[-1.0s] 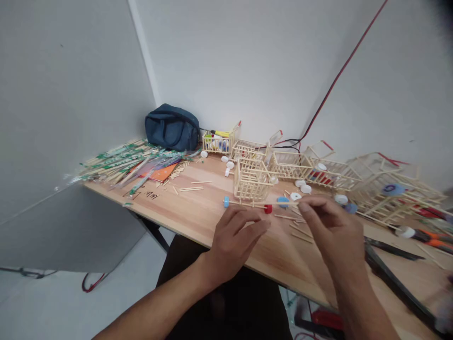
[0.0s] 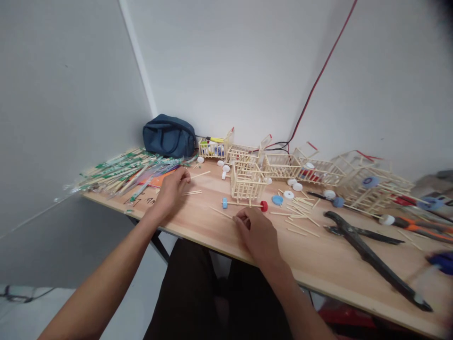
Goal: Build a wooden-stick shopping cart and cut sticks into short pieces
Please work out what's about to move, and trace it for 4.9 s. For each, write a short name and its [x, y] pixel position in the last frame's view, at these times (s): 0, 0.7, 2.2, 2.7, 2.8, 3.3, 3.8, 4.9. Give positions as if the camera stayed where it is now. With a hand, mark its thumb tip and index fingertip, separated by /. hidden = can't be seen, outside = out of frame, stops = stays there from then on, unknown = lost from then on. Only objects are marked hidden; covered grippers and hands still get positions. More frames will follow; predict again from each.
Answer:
wooden stick: [200, 175] [266, 169] [261, 168] [263, 168] [263, 167] [261, 168] [259, 168] [254, 209]
left hand: [186, 180]/[188, 183] [246, 168]/[249, 171] [245, 168]/[246, 170] [244, 168]/[246, 171] [244, 169]/[247, 170] [244, 169]/[248, 171] [246, 170]/[249, 164] [241, 212]/[245, 213]
right hand: [239, 218]/[239, 222] [285, 173]/[283, 174] [280, 171]/[275, 173] [282, 172]/[275, 172] [281, 172]/[275, 172] [278, 173]/[277, 169] [273, 171]/[269, 169] [404, 242]/[383, 234]

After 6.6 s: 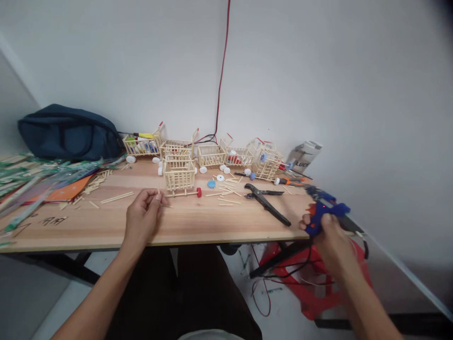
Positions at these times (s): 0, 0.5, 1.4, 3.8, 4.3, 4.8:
wooden stick: [159, 194] [157, 193] [125, 151] hidden hidden [138, 156]
blue hot glue gun: [325, 209] [296, 191] [195, 174] [198, 174] stops
left hand: [163, 195]/[161, 199] [161, 195]/[159, 198] [130, 156]/[135, 160] unknown
right hand: [324, 212]/[308, 211] [288, 194]/[284, 200] [192, 183]/[193, 193] [195, 183]/[188, 194] [198, 188]/[191, 198] [201, 186]/[195, 200]

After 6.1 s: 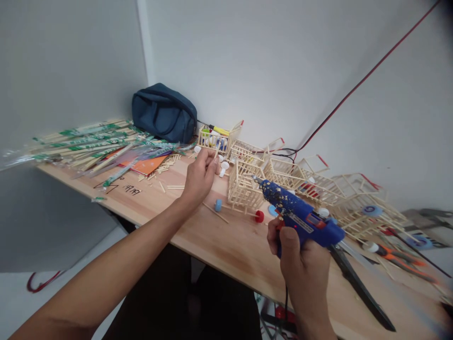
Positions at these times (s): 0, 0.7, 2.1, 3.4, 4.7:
blue hot glue gun: [300, 215] [304, 215] [326, 210] [345, 227] [345, 228]
right hand: [282, 224]/[273, 237] [286, 224]/[278, 246] [329, 220]/[299, 218] [334, 234]/[320, 263] [334, 236]/[328, 269]

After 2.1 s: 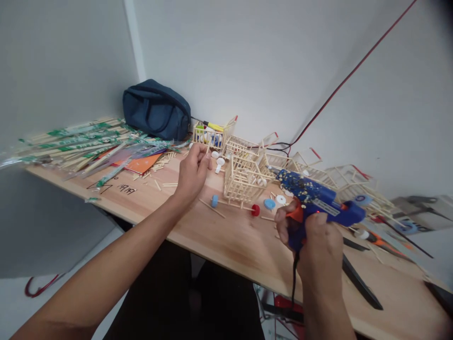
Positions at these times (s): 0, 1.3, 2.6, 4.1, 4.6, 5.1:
blue hot glue gun: [317, 200] [330, 215] [331, 216] [357, 207] [346, 206] [340, 209]
right hand: [320, 209]/[292, 209] [325, 222]/[313, 251] [325, 225]/[320, 256] [346, 216]/[323, 229] [345, 216]/[318, 229] [338, 224]/[315, 234]

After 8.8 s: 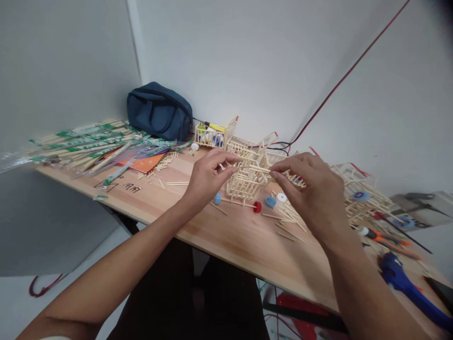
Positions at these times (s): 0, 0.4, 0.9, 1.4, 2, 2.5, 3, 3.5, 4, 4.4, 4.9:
wooden stick: [254, 166] [255, 169] [255, 168] [255, 168] [252, 167] [264, 168] [270, 171] stops
left hand: [236, 168]/[241, 162] [241, 169]/[246, 164] [241, 169]/[248, 165] [242, 168]/[248, 167] [234, 167]/[249, 156] [264, 167]/[267, 168] [263, 166]/[261, 173] [262, 166]/[260, 169] stops
right hand: [275, 172]/[273, 172] [274, 173]/[272, 174] [273, 172]/[270, 173] [272, 173]/[269, 173] [272, 171]/[270, 172] [272, 170]/[270, 172] [282, 177]/[287, 156] [275, 178]/[273, 170] [274, 175]/[274, 170] [274, 174]/[275, 174] [274, 174]/[274, 175]

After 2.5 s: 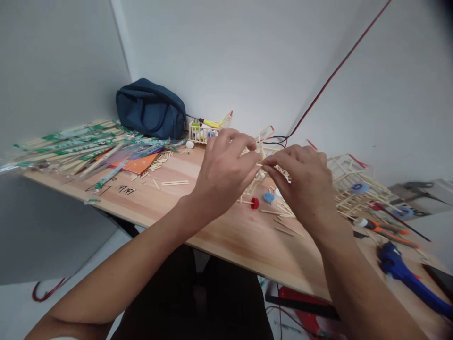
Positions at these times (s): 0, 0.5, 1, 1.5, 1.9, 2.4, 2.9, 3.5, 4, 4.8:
wooden stick: [258, 164] [264, 167] [265, 166] [264, 166] [265, 166] [265, 166] [265, 167] [266, 167] [266, 167] [247, 161]
left hand: [257, 163]/[261, 164] [257, 162]/[255, 170] [256, 162]/[254, 165] [256, 162]/[255, 165] [256, 163]/[254, 165] [256, 163]/[254, 165] [255, 164]/[253, 167] [256, 163]/[254, 168] [256, 162]/[254, 167] [229, 166]/[232, 160]
right hand: [266, 166]/[264, 168] [277, 173]/[281, 150] [270, 174]/[268, 166] [269, 170]/[269, 166] [270, 170]/[270, 170] [269, 169]/[269, 171] [270, 169]/[270, 171] [269, 169]/[270, 171] [277, 174]/[278, 160] [263, 165]/[261, 164]

